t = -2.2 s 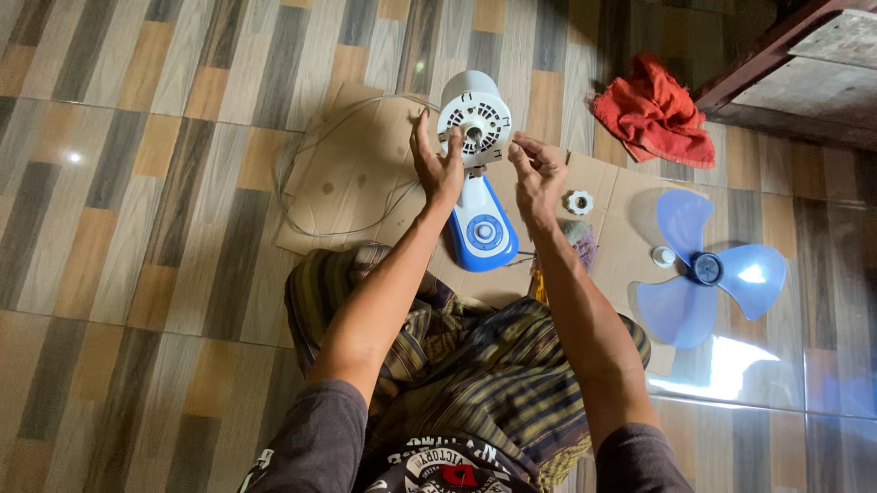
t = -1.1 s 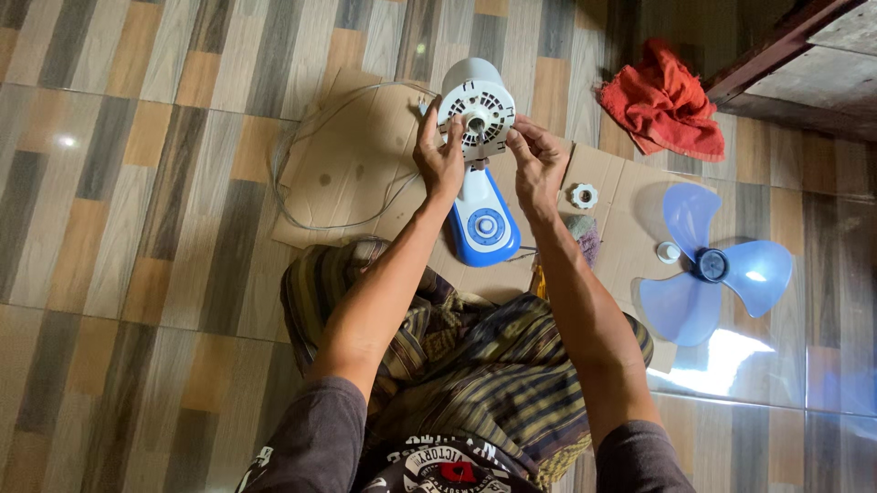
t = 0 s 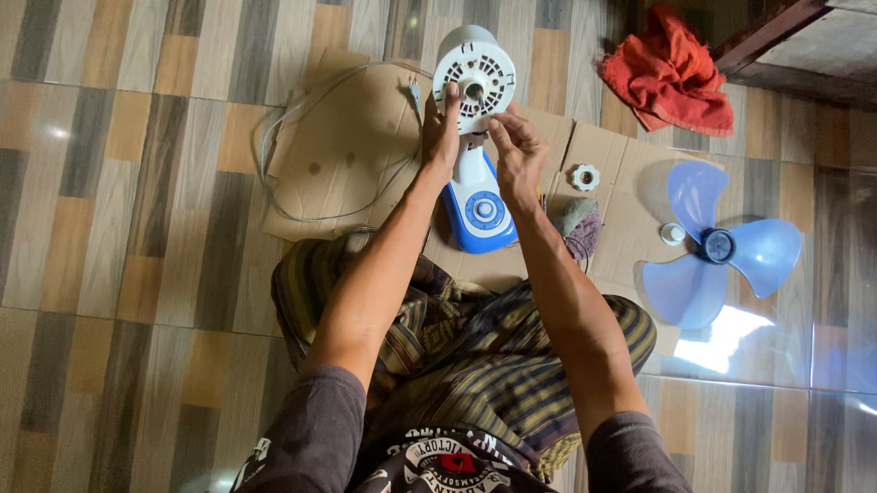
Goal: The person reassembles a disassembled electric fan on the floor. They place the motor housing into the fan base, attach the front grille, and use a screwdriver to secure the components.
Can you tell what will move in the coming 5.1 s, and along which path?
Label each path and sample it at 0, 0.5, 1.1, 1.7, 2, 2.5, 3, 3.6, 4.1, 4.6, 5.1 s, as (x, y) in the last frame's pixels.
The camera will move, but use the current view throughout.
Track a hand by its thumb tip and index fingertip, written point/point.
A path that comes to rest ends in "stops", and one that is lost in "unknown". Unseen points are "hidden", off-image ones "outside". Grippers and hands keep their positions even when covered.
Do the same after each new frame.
left hand: (453, 89)/(441, 89) (460, 93)/(462, 80) (458, 91)/(458, 82) (458, 95)/(455, 85) (436, 96)/(455, 84) (446, 100)/(452, 88) (448, 98)/(445, 78) (474, 115)/(449, 82) (479, 113)/(454, 84) (481, 111)/(450, 82) (482, 115)/(446, 80)
right hand: (494, 125)/(495, 115) (495, 111)/(497, 103) (492, 112)/(493, 104) (492, 111)/(492, 103) (496, 108)/(496, 99) (498, 105)/(498, 97) (504, 101)/(505, 94) (500, 102)/(502, 95) (491, 104)/(491, 98) (482, 103)/(484, 99) (485, 98)/(485, 99)

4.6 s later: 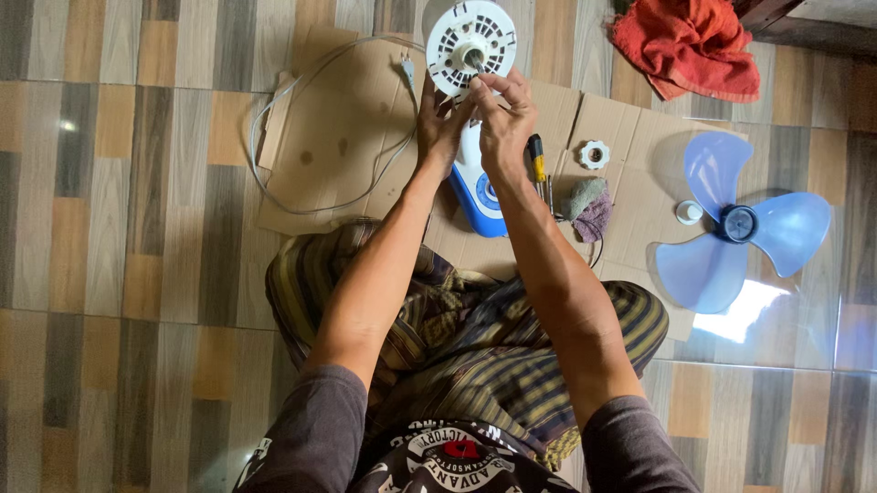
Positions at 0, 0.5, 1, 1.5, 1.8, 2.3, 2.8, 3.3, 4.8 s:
white and blue fan body with motor housing: (470, 58) (473, 54) (472, 52) (471, 53) (471, 52) (474, 67) (474, 72) (467, 75) (471, 83)
long amber-handled screwdriver: hidden hidden hidden hidden hidden (545, 252) (545, 252) (545, 252) (533, 185)
left hand: (476, 95)/(442, 63) (478, 98)/(438, 61) (477, 97)/(436, 58) (476, 98)/(434, 56) (476, 96)/(427, 61) (476, 110)/(450, 85) (477, 116)/(434, 75) (473, 115)/(443, 87) (474, 125)/(437, 88)
right hand: (476, 86)/(479, 81) (479, 80)/(479, 81) (479, 79)/(482, 85) (480, 80)/(481, 85) (491, 80)/(490, 78) (526, 94)/(521, 98) (546, 153)/(548, 150) (545, 192)/(564, 187) (565, 96)/(567, 88)

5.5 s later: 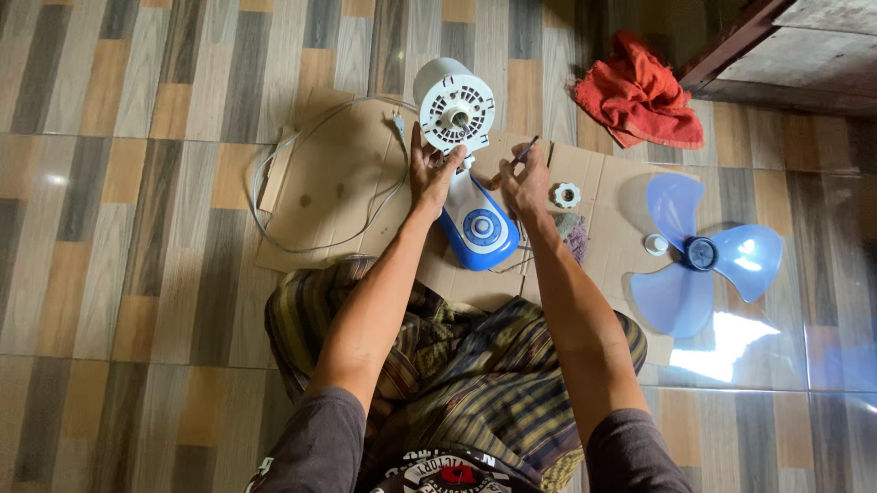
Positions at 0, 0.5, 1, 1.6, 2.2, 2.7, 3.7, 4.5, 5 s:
long amber-handled screwdriver: (511, 164) (530, 153) (547, 138) (530, 154) (536, 124) (516, 118) (566, 159) (523, 167) (519, 166)
left hand: (462, 151)/(421, 124) (462, 149)/(434, 132) (462, 149)/(426, 113) (464, 153)/(433, 116) (460, 153)/(434, 122) (460, 150)/(435, 129) (462, 149)/(439, 118) stops
right hand: (504, 163)/(518, 152) (517, 165)/(525, 152) (528, 175)/(543, 141) (533, 181)/(544, 159) (534, 144)/(531, 135) (516, 140)/(516, 131) (574, 154)/(601, 150) (532, 165)/(558, 153) (528, 164)/(553, 154)

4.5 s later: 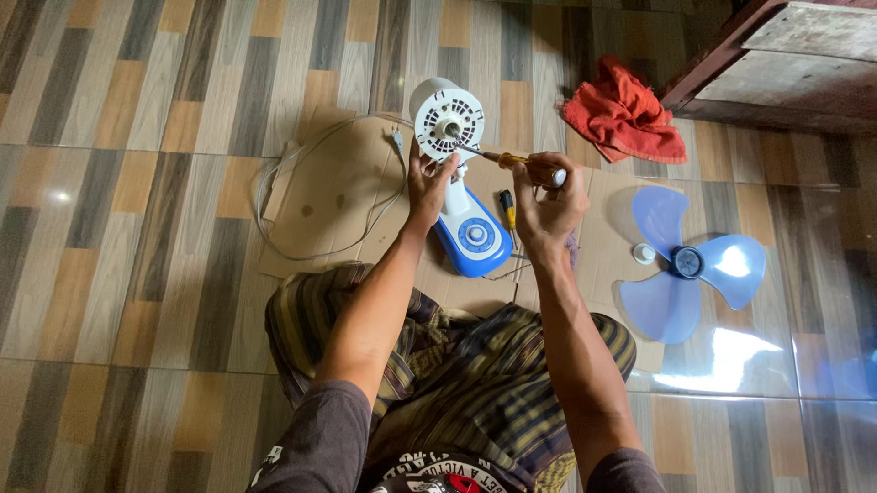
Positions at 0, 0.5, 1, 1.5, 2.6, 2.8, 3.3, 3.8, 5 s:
long amber-handled screwdriver: (510, 162) (507, 162) (507, 162) (502, 166) (491, 165) (495, 167) (490, 166) (488, 164) (484, 162)
right hand: (520, 166)/(543, 155) (516, 166)/(539, 155) (514, 167)/(537, 155) (506, 174)/(527, 161) (491, 179)/(514, 149) (498, 183)/(520, 147) (487, 183)/(506, 153) (496, 177)/(504, 155) (493, 179)/(500, 159)

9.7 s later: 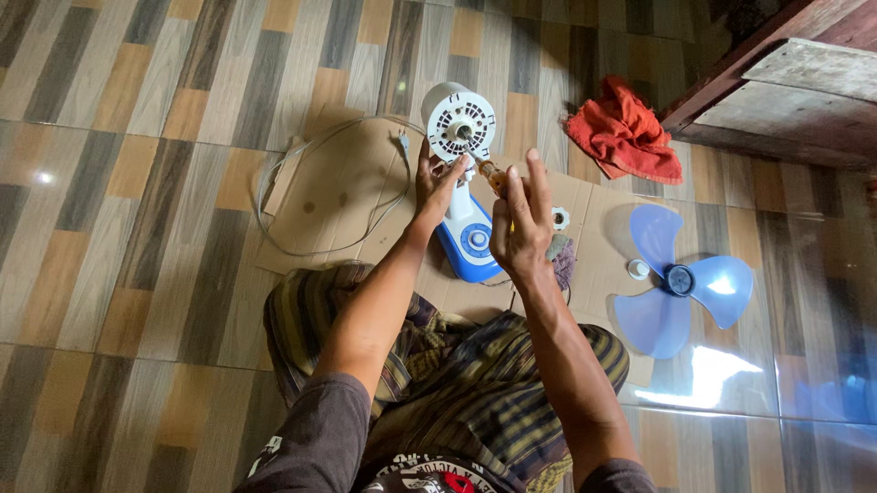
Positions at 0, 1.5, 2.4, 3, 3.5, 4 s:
long amber-handled screwdriver: (492, 174) (492, 176) (531, 187) (556, 191) (575, 247) (556, 266)
left hand: (469, 154)/(437, 140) (468, 160)/(442, 138) (468, 169)/(447, 140) (439, 187)/(437, 216) (525, 219)/(520, 230) (527, 221)/(524, 230)
right hand: (508, 197)/(513, 171) (489, 192)/(512, 178) (542, 177)/(560, 162) (591, 165)/(604, 153) (597, 191)/(594, 195) (566, 228)/(570, 223)

